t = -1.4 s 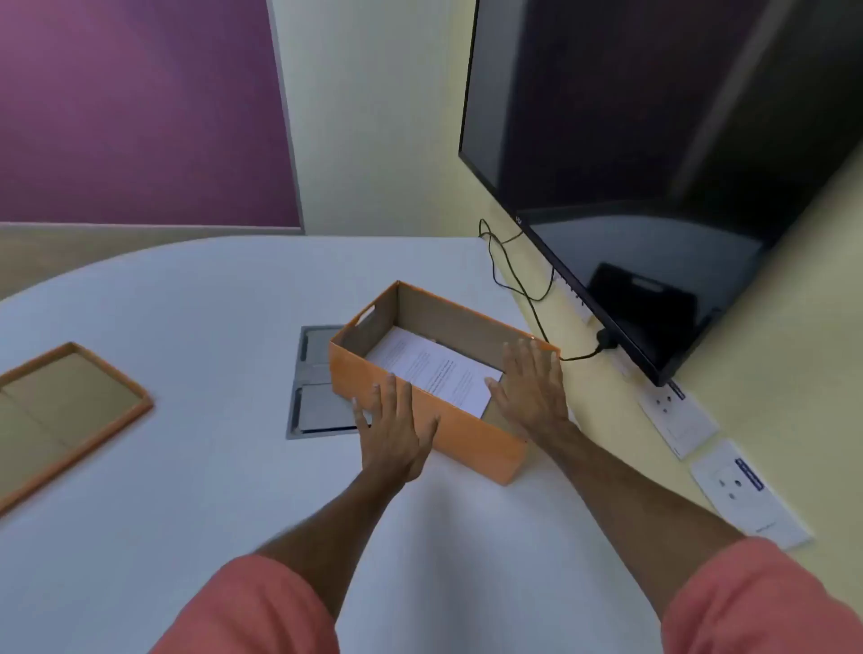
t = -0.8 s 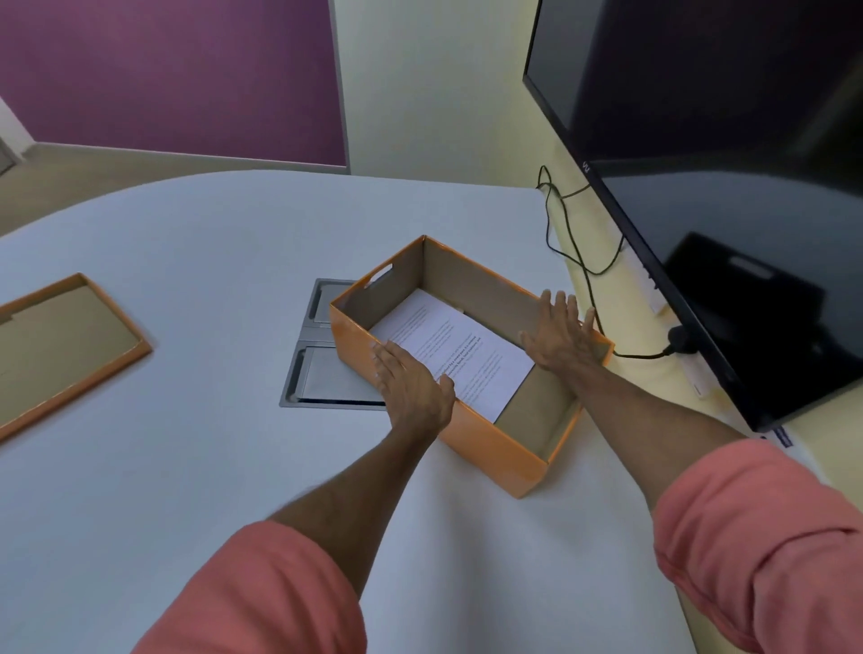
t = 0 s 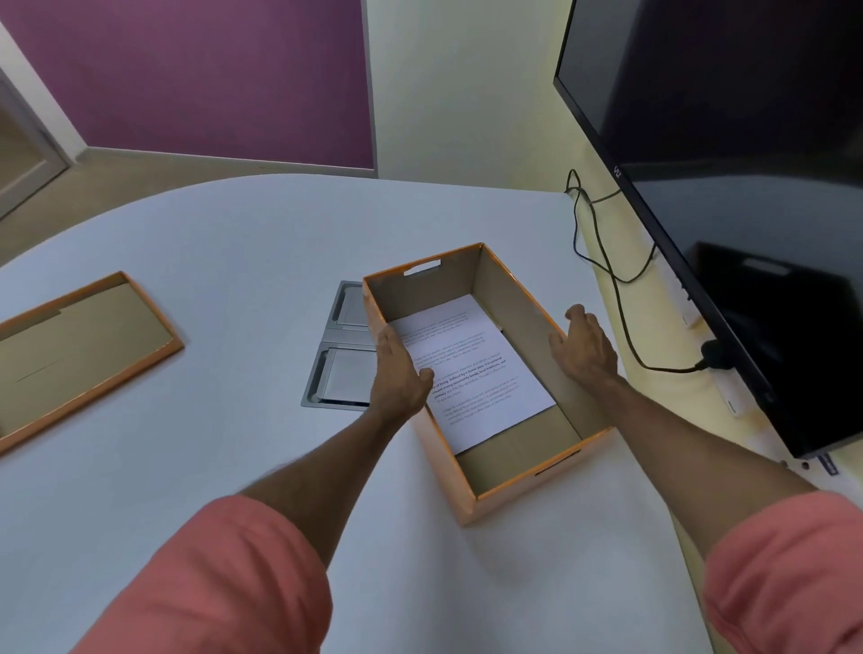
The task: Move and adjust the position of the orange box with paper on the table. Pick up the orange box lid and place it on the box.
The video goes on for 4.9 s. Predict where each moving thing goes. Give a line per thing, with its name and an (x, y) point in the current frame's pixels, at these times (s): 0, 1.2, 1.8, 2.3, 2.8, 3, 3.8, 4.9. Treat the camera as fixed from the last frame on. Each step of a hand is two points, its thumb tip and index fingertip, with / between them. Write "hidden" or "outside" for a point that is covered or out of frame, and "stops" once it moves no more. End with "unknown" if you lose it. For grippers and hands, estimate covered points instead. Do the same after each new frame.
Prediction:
orange cardboard box with paper: (483, 378) (363, 425) (350, 504) (367, 502) (358, 501) (368, 454) stops
orange box lid: (65, 356) (65, 356) (65, 356) (65, 356) (65, 356) (65, 356) (65, 356) (107, 388)
left hand: (434, 365)/(403, 321) (233, 407)/(232, 355) (189, 493)/(203, 444) (222, 502)/(223, 456) (231, 494)/(203, 428) (178, 461)/(148, 405) outside (0, 440)/outside
right hand: (556, 335)/(570, 319) (436, 416)/(421, 418) (411, 534)/(411, 523) (433, 534)/(434, 520) (370, 482)/(418, 453) (294, 452)/(354, 400) outside/(10, 322) (39, 426)/(63, 395)

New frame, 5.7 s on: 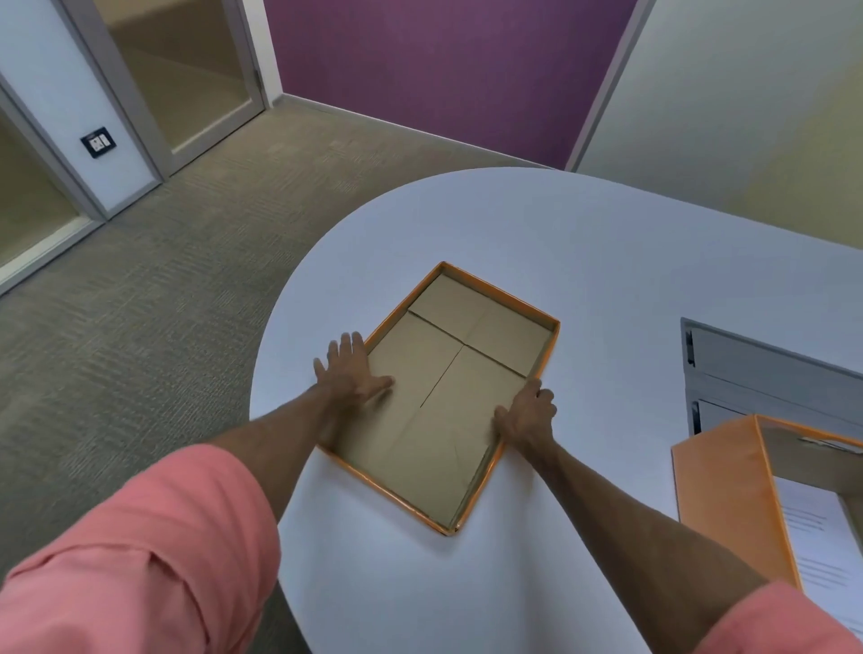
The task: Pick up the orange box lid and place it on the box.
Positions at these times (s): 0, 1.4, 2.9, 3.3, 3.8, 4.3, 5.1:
orange box lid: (440, 394) (791, 452) outside outside outside outside outside
left hand: (394, 375)/(356, 341) (728, 398)/(719, 425) outside outside/(825, 464) outside/(838, 480) (842, 577)/(855, 582) (834, 608)/(830, 594)
right hand: (501, 409)/(536, 387) outside outside outside outside outside outside

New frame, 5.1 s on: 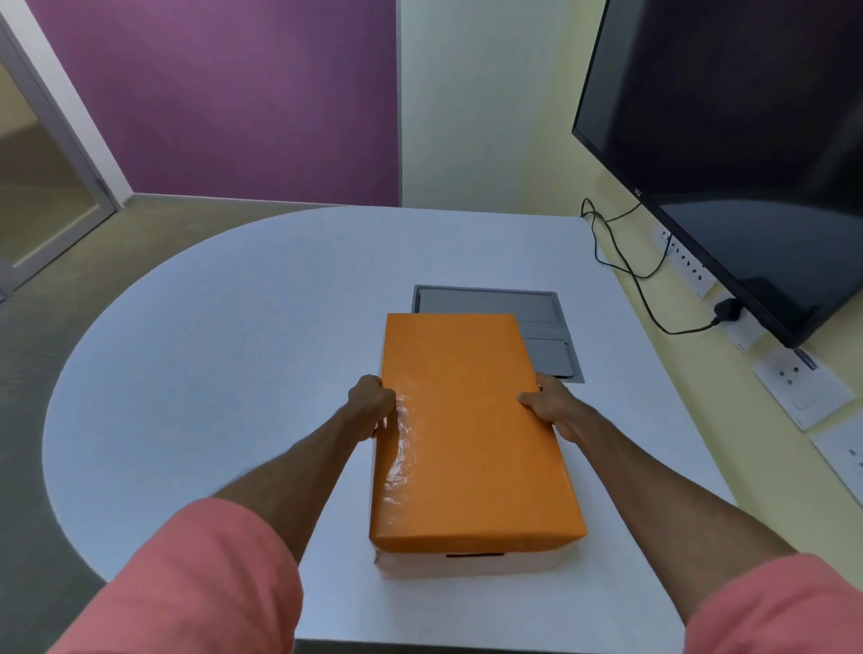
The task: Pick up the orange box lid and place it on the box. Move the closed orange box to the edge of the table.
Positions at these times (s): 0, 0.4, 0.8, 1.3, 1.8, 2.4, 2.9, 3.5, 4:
orange cardboard box with paper: (469, 561) (469, 561) (469, 561) (469, 561) (469, 561) (469, 561) (469, 561) (465, 457) (540, 472)
orange box lid: (467, 425) (467, 428) (463, 434) (463, 432) (463, 432) (465, 432) (465, 429) (469, 438) (544, 450)
left hand: (388, 399)/(392, 394) (417, 414)/(401, 390) (438, 460)/(424, 422) (438, 465)/(423, 429) (435, 385)/(412, 350) (436, 376)/(417, 344) (389, 354)/(376, 361) (390, 376)/(391, 403) (469, 408)/(451, 399)
right hand: (519, 394)/(522, 383) (511, 410)/(536, 383) (478, 464)/(499, 426) (476, 468)/(498, 433) (459, 387)/(479, 354) (454, 367)/(469, 340) (495, 363)/(519, 344) (551, 378)/(527, 405) (594, 426)/(604, 423)

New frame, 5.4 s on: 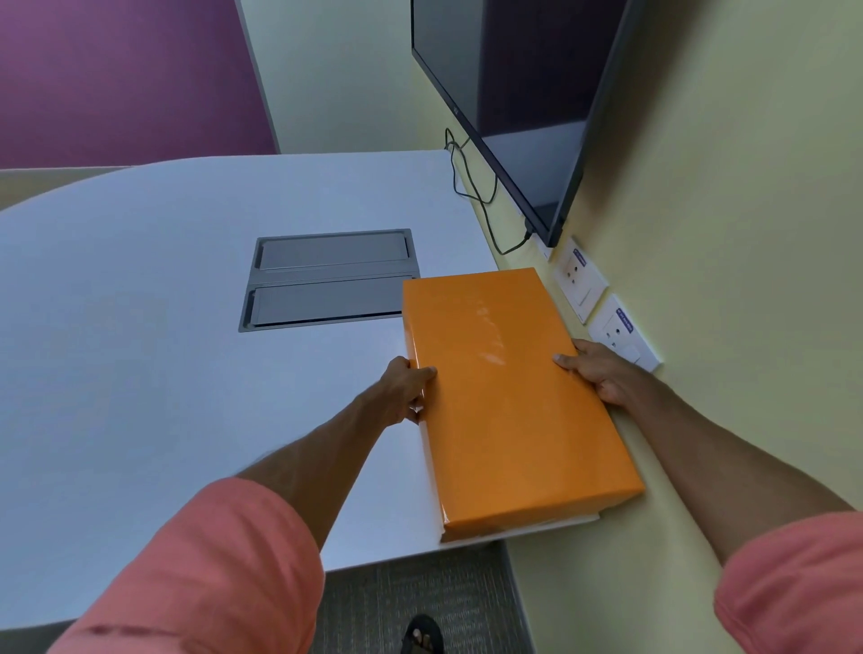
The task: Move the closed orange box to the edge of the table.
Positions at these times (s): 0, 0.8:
orange cardboard box with paper: (502, 418) (482, 419)
left hand: (434, 372)/(420, 373) (378, 335)/(354, 314)
right hand: (549, 357)/(556, 350) (479, 307)/(506, 291)

